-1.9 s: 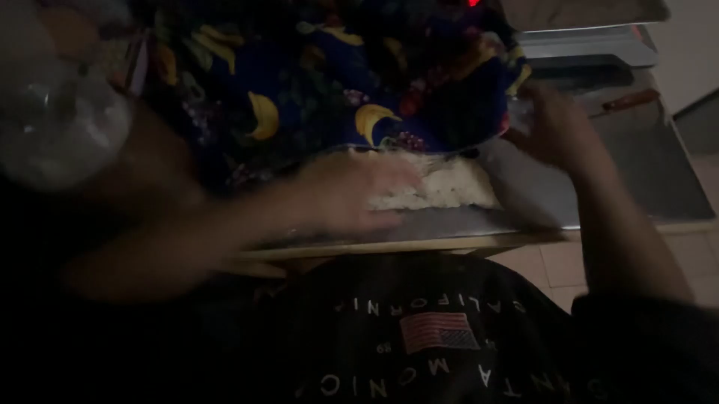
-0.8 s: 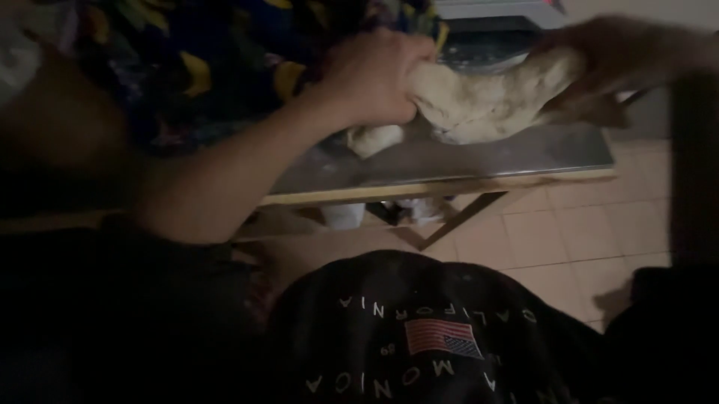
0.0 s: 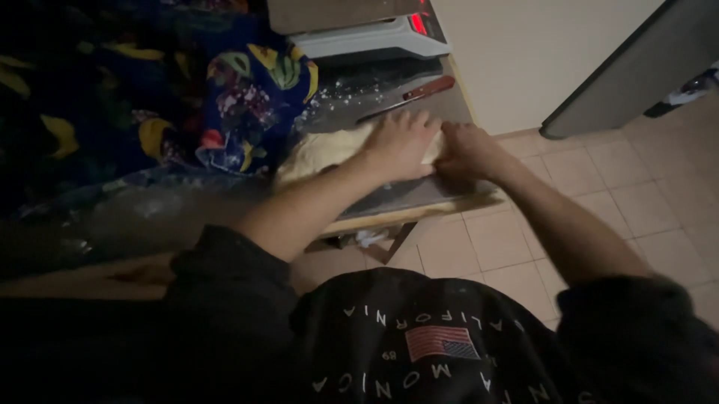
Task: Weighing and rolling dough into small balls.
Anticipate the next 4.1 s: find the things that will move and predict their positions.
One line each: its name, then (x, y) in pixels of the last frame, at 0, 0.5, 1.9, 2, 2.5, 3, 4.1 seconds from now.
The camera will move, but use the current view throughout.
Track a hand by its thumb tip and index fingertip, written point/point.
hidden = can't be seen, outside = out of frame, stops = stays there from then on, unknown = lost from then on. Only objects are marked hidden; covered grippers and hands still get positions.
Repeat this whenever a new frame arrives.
long log of dough: (354, 151) (336, 146) (204, 323) stops
small strip of dough: hidden (492, 136) (342, 150) (346, 165) (327, 176) hidden (223, 156)
left hand: (428, 171)/(434, 125) (408, 142)/(414, 117) (316, 117)/(323, 128) (303, 133)/(331, 151) (349, 172)/(287, 175) (267, 214)/(211, 191) (257, 180)/(194, 180)
right hand: (438, 174)/(445, 143) (521, 139)/(493, 141) (285, 65)/(257, 31) (273, 75)/(245, 40) (319, 160)/(290, 164) (289, 178)/(212, 187) (168, 96)/(89, 114)

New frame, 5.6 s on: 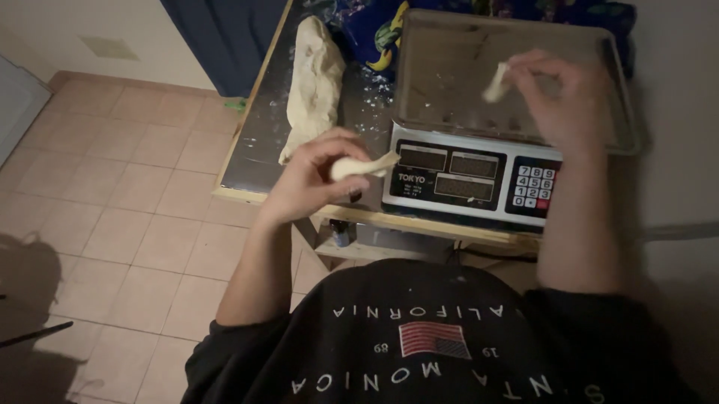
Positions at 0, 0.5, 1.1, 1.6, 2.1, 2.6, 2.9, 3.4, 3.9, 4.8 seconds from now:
small strip of dough: (359, 167) (378, 191) (371, 198) (389, 192) (383, 197) (390, 216) (397, 215) (386, 218) (383, 229) (344, 210)
small lump of dough: (497, 83) (524, 78) (524, 78) (524, 78) (524, 78) (505, 94) (506, 86) stops
left hand: (367, 190)/(370, 170) (389, 212)/(386, 178) (381, 216)/(382, 189) (395, 207)/(385, 186) (396, 209)/(394, 193) (404, 229)/(406, 209) (397, 232)/(409, 207) (399, 233)/(399, 212) (394, 241)/(397, 228) (358, 221)/(359, 203)
right hand: (514, 73)/(515, 75) (377, 213)/(376, 171) (383, 206)/(380, 176) (394, 197)/(392, 182) (545, 98)/(545, 73) (506, 106)/(500, 87) (505, 94)/(517, 67) (404, 224)/(405, 209) (416, 244)/(416, 232) (553, 70)/(546, 51)

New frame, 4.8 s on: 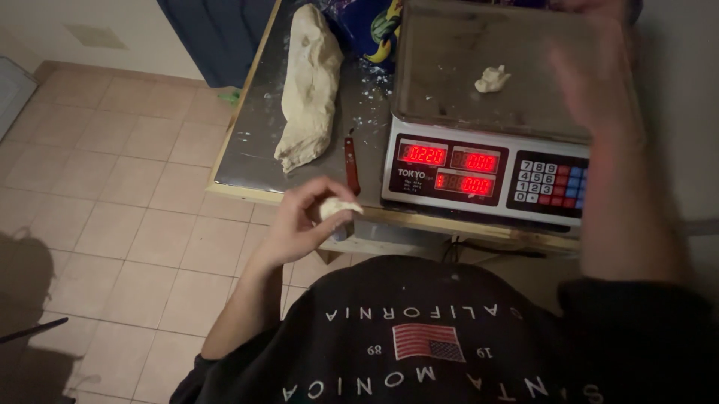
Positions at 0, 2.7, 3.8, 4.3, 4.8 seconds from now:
small strip of dough: (338, 208) (296, 223) (208, 226) (200, 221) (235, 216)
left hand: (352, 219)/(354, 201) (302, 234)/(312, 215) (211, 228)/(210, 201) (212, 221)/(199, 198) (247, 223)/(224, 188)
right hand: (557, 65)/(550, 46) outside (312, 69)/(302, 89) unknown

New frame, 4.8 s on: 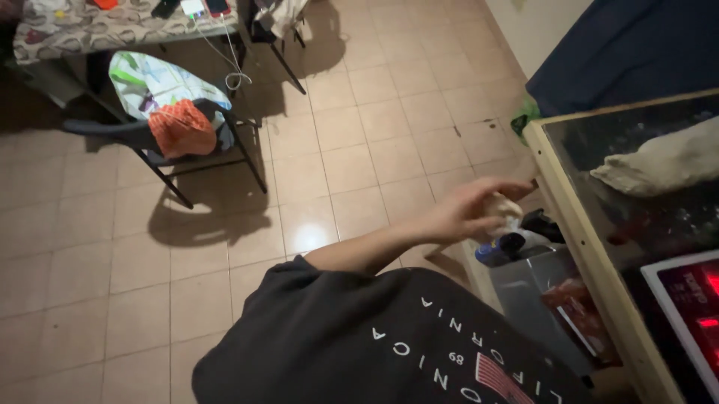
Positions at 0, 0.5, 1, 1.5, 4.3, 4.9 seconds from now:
small strip of dough: (503, 209) (502, 212) (515, 210) (464, 177) outside outside
small dough ball: hidden hidden hidden hidden (582, 225) (577, 195)
left hand: (505, 221)/(523, 186) (504, 220)/(514, 197) (503, 219)/(513, 203) (462, 196)/(474, 183) (600, 154)/(630, 176) (546, 129)/(628, 164)

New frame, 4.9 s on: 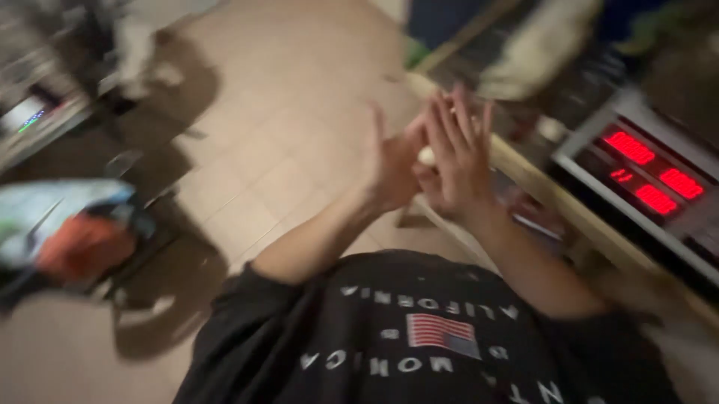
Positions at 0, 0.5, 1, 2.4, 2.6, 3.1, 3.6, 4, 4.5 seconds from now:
small strip of dough: (550, 129) (550, 129) (550, 129) (473, 179) (455, 168) (436, 166) (437, 161) (440, 169) (430, 181)
small dough ball: (427, 156) (490, 109) (551, 63) (596, 64) (596, 64) (590, 66) (617, 54) stops
left hand: (373, 108)/(456, 101) (326, 136)/(401, 119) (407, 166)/(421, 159) (463, 195)/(459, 176) (445, 180)/(440, 169) (421, 180)/(422, 159) (422, 174)/(421, 148) (433, 176)/(427, 158) (435, 192)/(428, 174)
right hand: (408, 179)/(406, 124) (407, 187)/(379, 175) (560, 49)/(560, 29) (462, 191)/(461, 183) (510, 240)/(513, 239) (590, 63)/(592, 57) (571, 106)/(559, 94) (436, 183)/(437, 164) (438, 197)/(441, 186)

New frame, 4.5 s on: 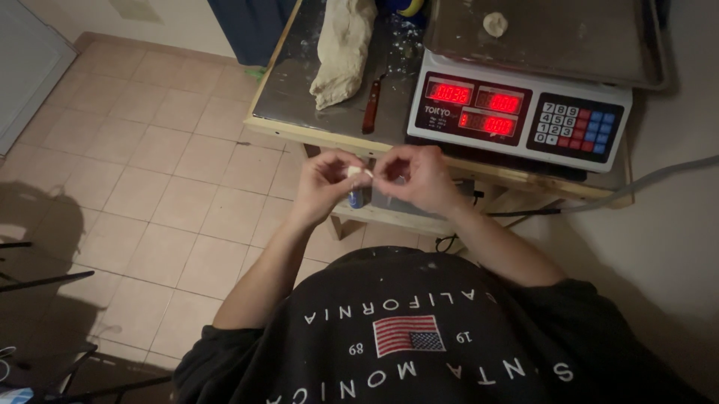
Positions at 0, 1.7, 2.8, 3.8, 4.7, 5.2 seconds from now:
small strip of dough: (355, 172) hidden (396, 91) hidden hidden hidden
left hand: (372, 181)/(363, 163) (365, 145)/(370, 131) (344, 130)/(369, 89) (308, 99)/(359, 88) (385, 153)/(413, 135) (323, 94)/(411, 117)

